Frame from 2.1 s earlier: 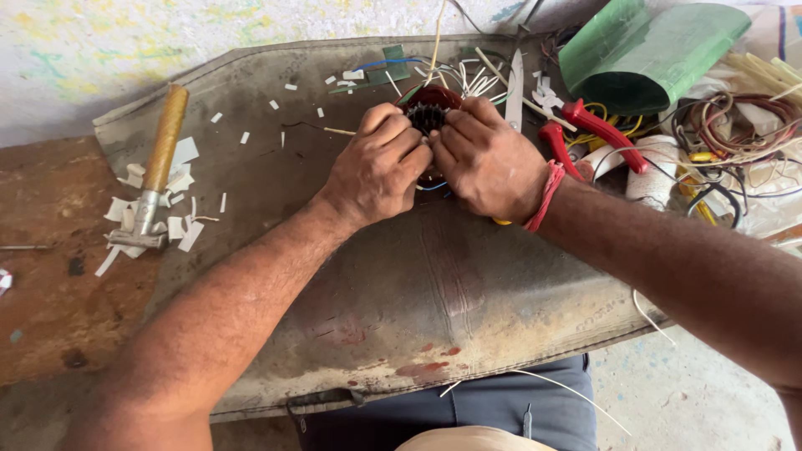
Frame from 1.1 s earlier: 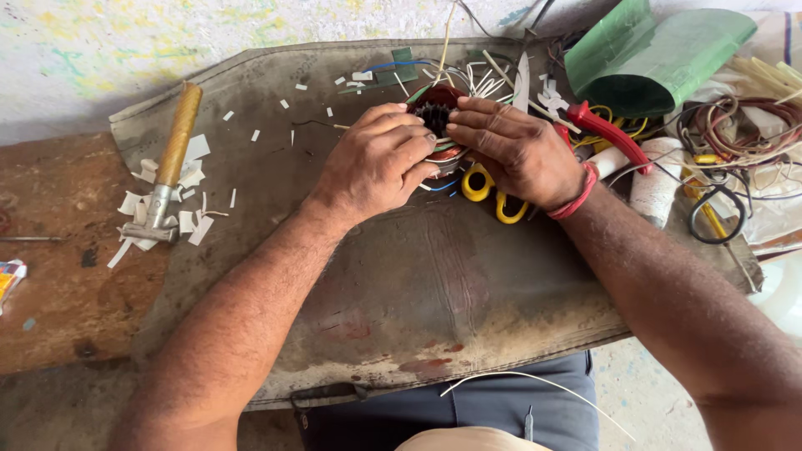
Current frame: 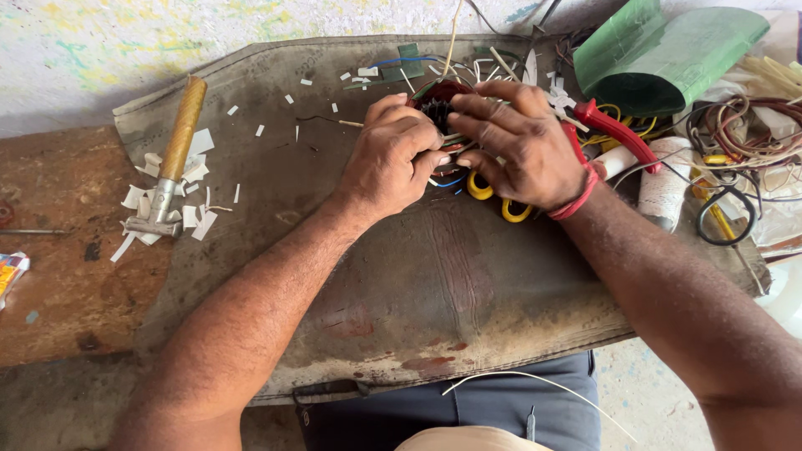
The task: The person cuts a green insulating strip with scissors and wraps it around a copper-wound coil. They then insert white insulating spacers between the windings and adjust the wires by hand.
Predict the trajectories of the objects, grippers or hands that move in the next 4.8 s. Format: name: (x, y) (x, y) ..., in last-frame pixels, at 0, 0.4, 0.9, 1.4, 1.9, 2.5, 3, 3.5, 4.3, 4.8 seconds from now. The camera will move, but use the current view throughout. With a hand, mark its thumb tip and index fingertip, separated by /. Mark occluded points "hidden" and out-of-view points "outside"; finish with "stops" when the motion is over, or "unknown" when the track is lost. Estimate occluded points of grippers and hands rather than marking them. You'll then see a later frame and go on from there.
short blue wire: (446, 184) (446, 184) (446, 184) (446, 184) (446, 184) (446, 184) (446, 184) (446, 184) (446, 199) (446, 207)
left hand: (443, 155)/(434, 150) (459, 162)/(447, 120) (448, 150)/(436, 150) (446, 165)/(442, 136) (445, 149)/(436, 147) (445, 152)/(440, 149) (450, 146)/(443, 149) (448, 147)/(442, 152) (443, 204)/(451, 187) (417, 190)/(411, 193)
right hand: (462, 162)/(457, 121) (457, 157)/(453, 128) (460, 155)/(456, 130) stops

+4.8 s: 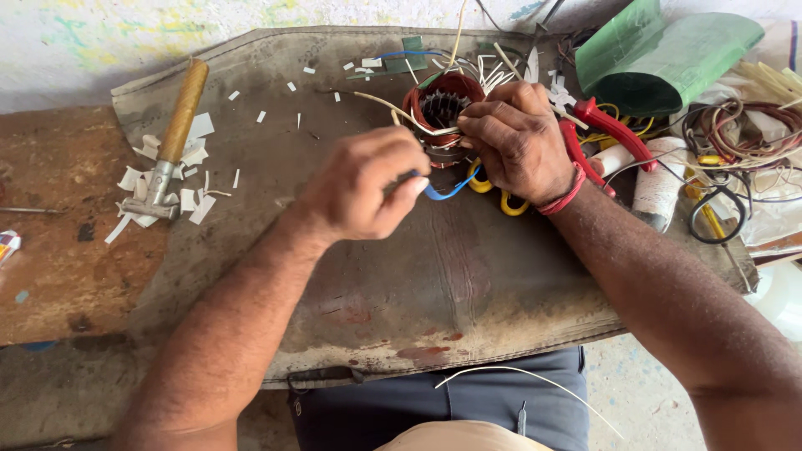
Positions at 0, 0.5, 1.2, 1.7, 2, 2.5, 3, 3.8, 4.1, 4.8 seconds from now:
copper-wound stator coil: (445, 116) (443, 115) (454, 109) (452, 114) (434, 124) stops
short blue wire: (451, 192) (391, 172) (268, 133) stops
bunch of long white sleeving strands: (494, 74) (494, 74) (494, 74) (500, 77) (490, 95) (490, 97) (496, 99) (496, 99) (496, 99) (493, 116)
left hand: (420, 177)/(414, 180) (354, 136)/(336, 129) (464, 165)/(448, 106) (462, 162)/(447, 134) (429, 178)/(424, 147) (431, 166)/(430, 130) (429, 157)/(421, 146) (430, 153)/(418, 149) stops
right hand: (470, 139)/(463, 121) (468, 140)/(462, 120) (469, 143)/(471, 117) (531, 88)/(531, 91) (498, 140)/(508, 133) (495, 127)/(506, 119) (489, 145)/(485, 126) (556, 31)/(555, 20) (560, 32)/(560, 29) (493, 132)/(484, 115)

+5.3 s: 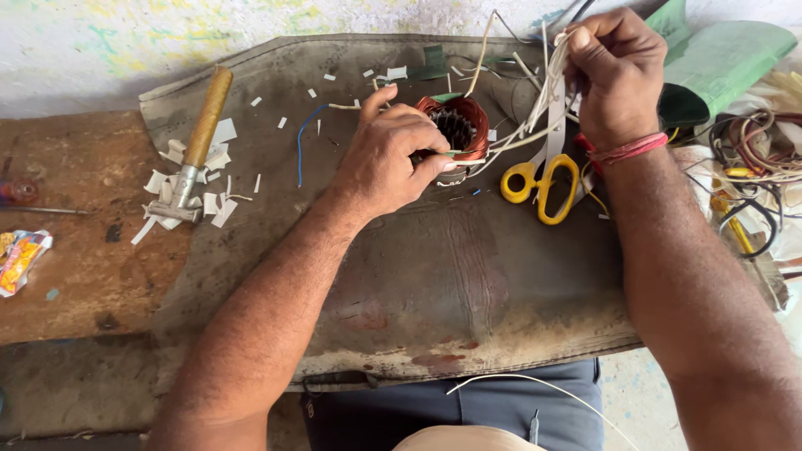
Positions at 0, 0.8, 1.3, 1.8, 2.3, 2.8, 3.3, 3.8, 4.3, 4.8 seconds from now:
copper-wound stator coil: (452, 133) (451, 134) (449, 133) (434, 129) (436, 127) (428, 123) (431, 125) (434, 132) (436, 136) (436, 141)
bunch of long white sleeving strands: (550, 81) (569, 54) (594, 52) (631, 25) (667, 32) (710, 65) stops
spool of white thread: (695, 178) (695, 178) (695, 178) (695, 178) (695, 178) (695, 178) (695, 178) (695, 178) (695, 178) (703, 202)
left hand: (445, 161)/(439, 157) (446, 164)/(441, 156) (459, 191)/(453, 134) (447, 185)/(437, 150) (442, 182)/(428, 155) (430, 180)/(420, 153) (431, 182)/(421, 155) (435, 186)/(426, 161) (465, 193)/(442, 122) (440, 134)/(415, 110)
right hand: (580, 34)/(583, 44) (638, 17)/(642, 25) (637, 40)/(642, 38) (699, 11)/(708, 5) (658, 30)/outside (507, 111)/(504, 99) (499, 135)/(503, 129) (544, 89)/(555, 82) (547, 75)/(549, 66) (678, 228)/(727, 202)

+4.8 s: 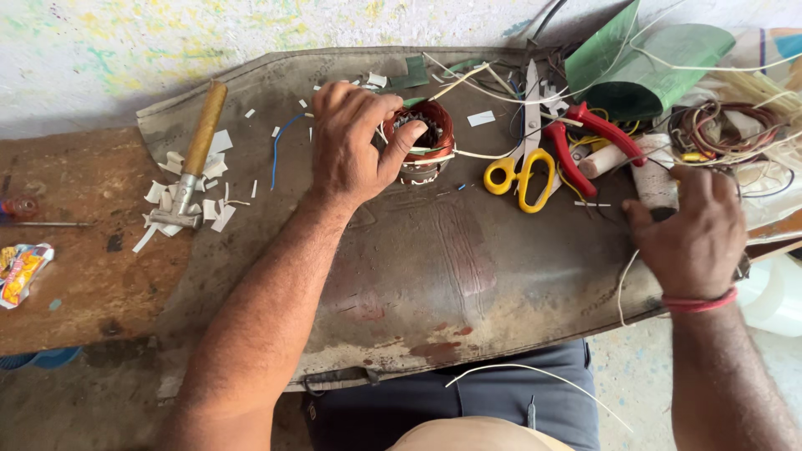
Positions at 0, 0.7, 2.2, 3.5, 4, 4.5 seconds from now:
spool of white thread: (655, 173) (750, 8) (545, 19) (477, 98) (482, 66) (500, 33)
left hand: (423, 126)/(400, 107) (420, 122)/(399, 110) (206, 10)/outside (484, 106)/(483, 46) (449, 83)/(444, 77) (277, 15)/(283, 23)
right hand: (640, 203)/(678, 174) (773, 62)/(787, 26) outside (531, 58)/(504, 51) (534, 45)/(515, 42) (568, 13)/(565, 21)

